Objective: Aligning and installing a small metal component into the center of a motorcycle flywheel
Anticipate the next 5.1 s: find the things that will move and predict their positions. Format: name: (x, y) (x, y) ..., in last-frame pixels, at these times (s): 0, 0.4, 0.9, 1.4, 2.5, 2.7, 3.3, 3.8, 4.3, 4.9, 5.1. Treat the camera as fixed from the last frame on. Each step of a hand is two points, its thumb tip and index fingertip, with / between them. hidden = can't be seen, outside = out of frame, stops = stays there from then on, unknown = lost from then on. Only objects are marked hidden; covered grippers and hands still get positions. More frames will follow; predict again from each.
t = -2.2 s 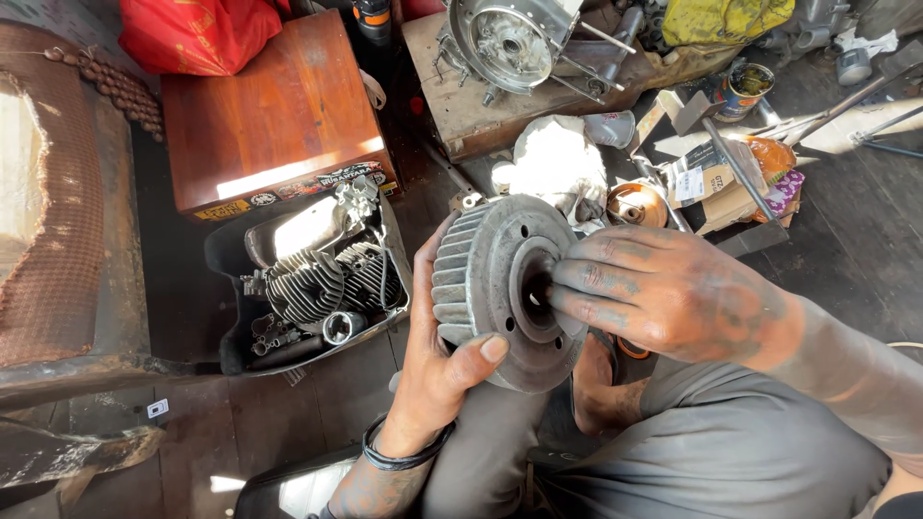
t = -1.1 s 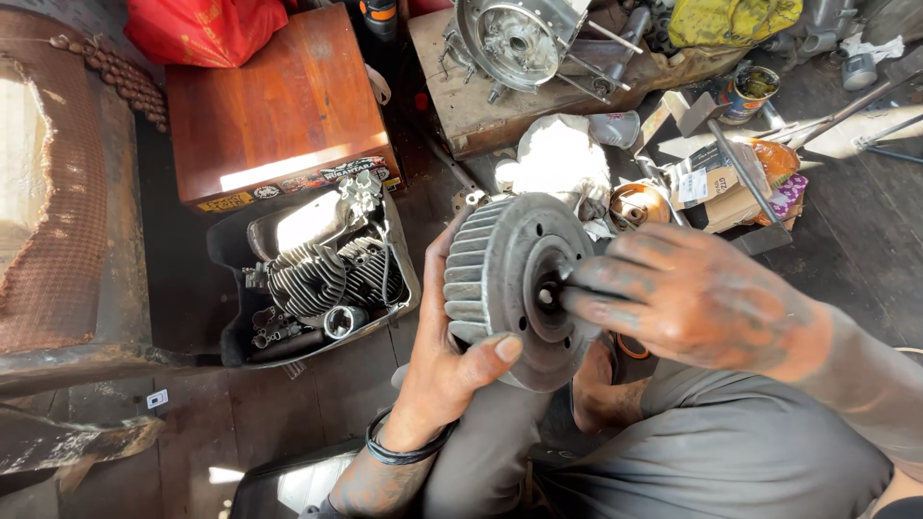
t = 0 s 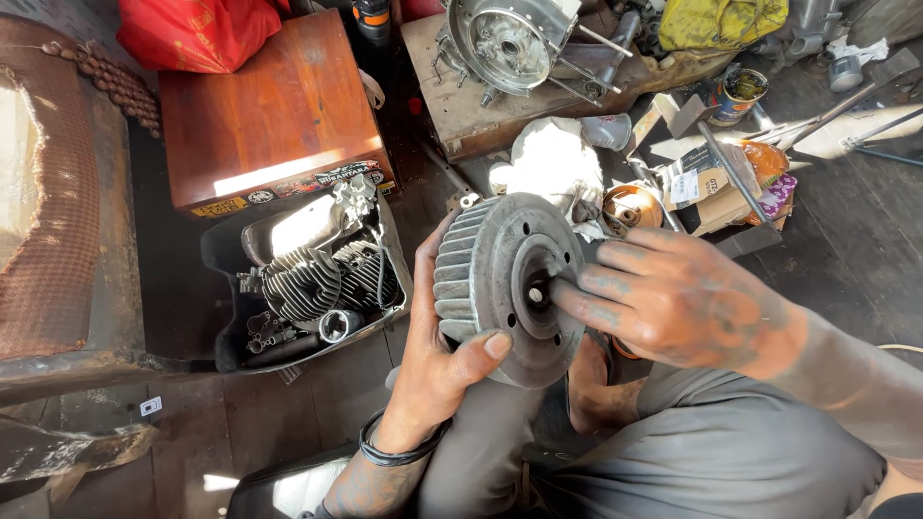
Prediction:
small folded piece of gray sandpaper: (567, 272) (578, 277) (559, 290) (557, 289) (556, 294) (552, 294) (565, 291) (558, 293) (566, 291) (554, 299) (554, 306)
right hand: (583, 303)/(564, 293) (599, 310)/(570, 295) (580, 284)/(552, 280) (576, 283)/(550, 279) (574, 288)/(549, 282) (574, 284)/(546, 280) (580, 287)/(566, 284) (574, 282)/(556, 282) (580, 288)/(568, 290) (572, 297)/(543, 296) (577, 289)/(540, 292)

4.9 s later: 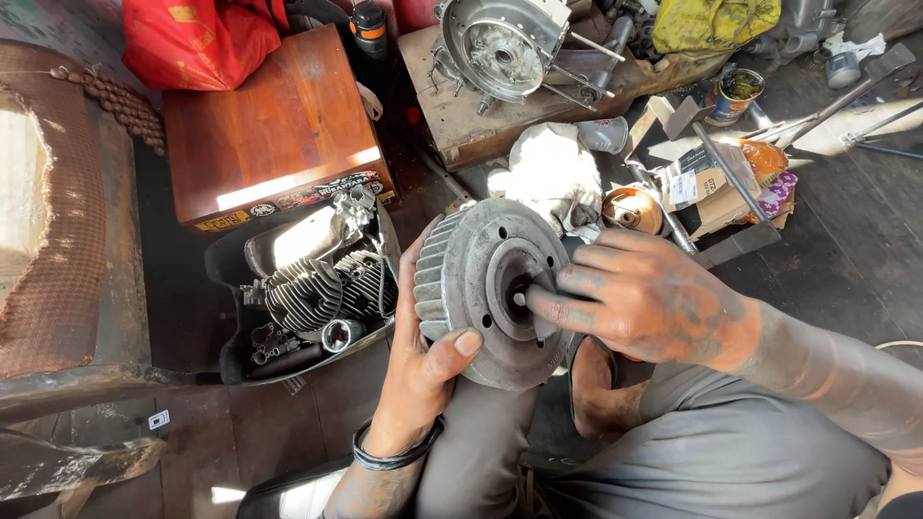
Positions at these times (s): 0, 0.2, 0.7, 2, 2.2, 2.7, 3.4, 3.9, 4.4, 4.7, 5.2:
gray finned metal flywheel: (495, 294) (496, 295) (501, 294) (493, 295) (495, 295) (501, 294) (502, 295) (504, 295) stops
small folded piece of gray sandpaper: (545, 304) (546, 311) (549, 310) (566, 284) (571, 274) (574, 267) (573, 261) (570, 267) (571, 279) (583, 279) (572, 271)
left hand: (473, 340)/(443, 224) (474, 339)/(444, 224) (480, 338)/(449, 224) (471, 339)/(439, 226) (471, 339)/(439, 226) (476, 338)/(444, 226) (480, 340)/(448, 223) (485, 341)/(449, 226) (488, 340)/(455, 225) (498, 341)/(462, 222) (490, 340)/(454, 225)
right hand: (562, 301)/(535, 301) (569, 293)/(532, 297) (574, 291)/(533, 291) (566, 332)/(546, 287) (575, 311)/(544, 291) (587, 298)/(546, 274) (588, 288)/(546, 271) (577, 305)/(545, 275) (578, 318)/(546, 290) (588, 313)/(556, 295) (587, 298)/(547, 286)

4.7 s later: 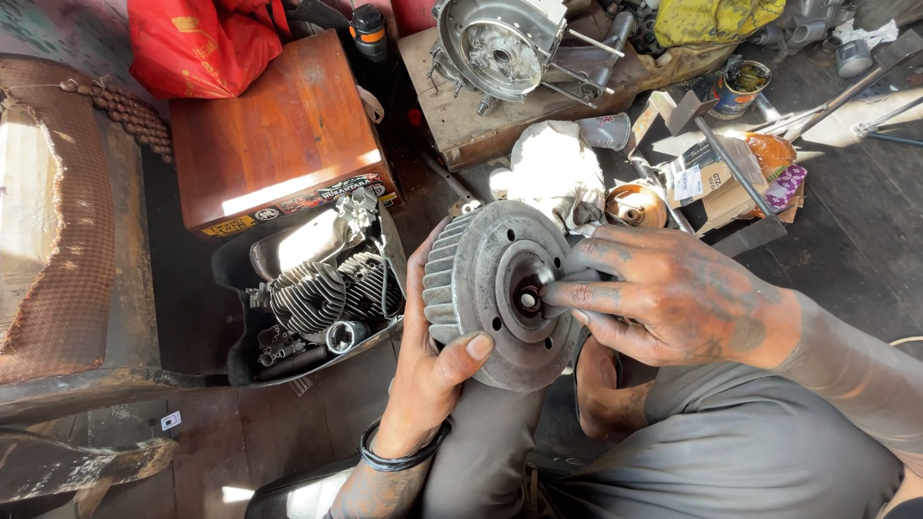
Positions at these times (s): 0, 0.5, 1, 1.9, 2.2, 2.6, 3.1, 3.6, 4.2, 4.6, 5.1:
right hand: (581, 312)/(549, 295) (580, 298)/(539, 286) (585, 299)/(546, 290) (568, 304)/(538, 284) (567, 301)/(537, 281) (577, 314)/(549, 289) (574, 296)/(538, 280) (577, 309)/(549, 288) (580, 300)/(548, 286) (570, 289)/(535, 277) (583, 305)/(549, 293)

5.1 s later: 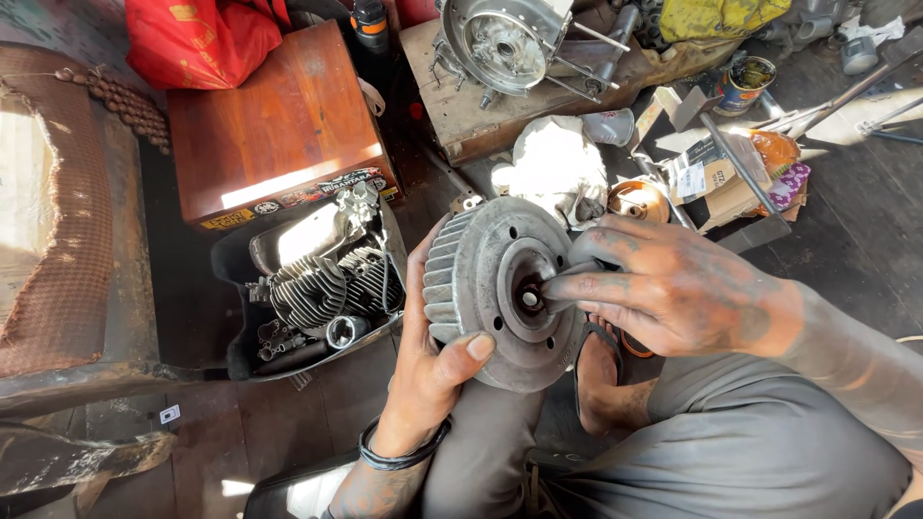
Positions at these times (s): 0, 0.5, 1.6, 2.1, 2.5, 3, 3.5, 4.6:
right hand: (590, 303)/(555, 291) (581, 293)/(541, 280) (585, 304)/(556, 287) (574, 304)/(543, 280) (585, 310)/(556, 290) (571, 301)/(541, 280) (585, 315)/(559, 290) (581, 296)/(543, 280)

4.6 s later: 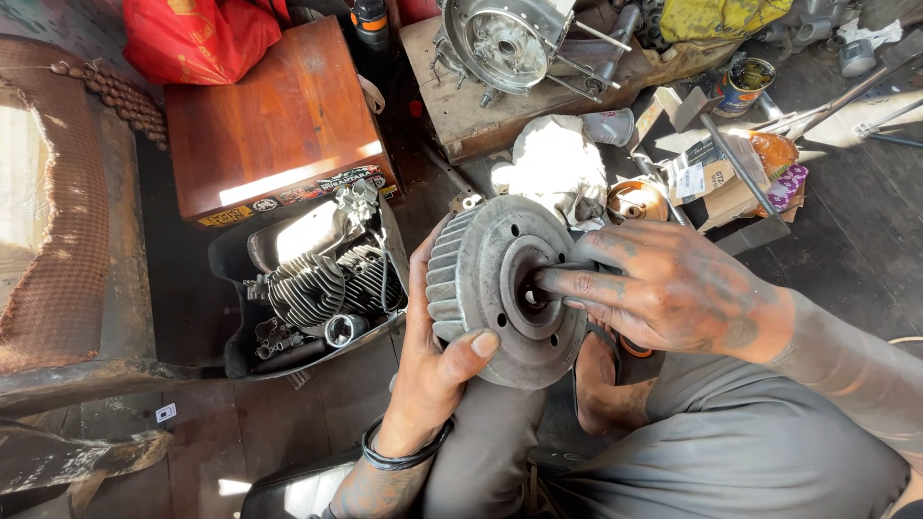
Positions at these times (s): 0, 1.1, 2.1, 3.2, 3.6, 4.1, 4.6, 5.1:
right hand: (584, 296)/(546, 279) (590, 313)/(556, 286) (595, 316)/(559, 292) (586, 306)/(549, 278) (580, 307)/(545, 280) (596, 316)/(563, 293) (586, 313)/(554, 285) (585, 318)/(552, 292)

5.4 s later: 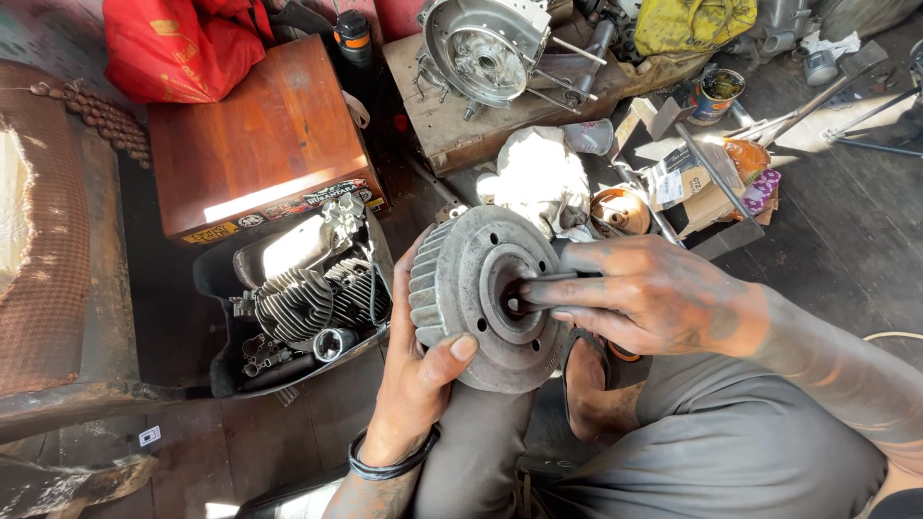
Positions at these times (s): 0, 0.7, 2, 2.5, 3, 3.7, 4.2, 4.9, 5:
right hand: (563, 318)/(528, 292) (569, 319)/(533, 293) (563, 313)/(523, 289) (575, 301)/(533, 289) (570, 308)/(533, 292) (564, 308)/(524, 287) (569, 310)/(527, 288) stops

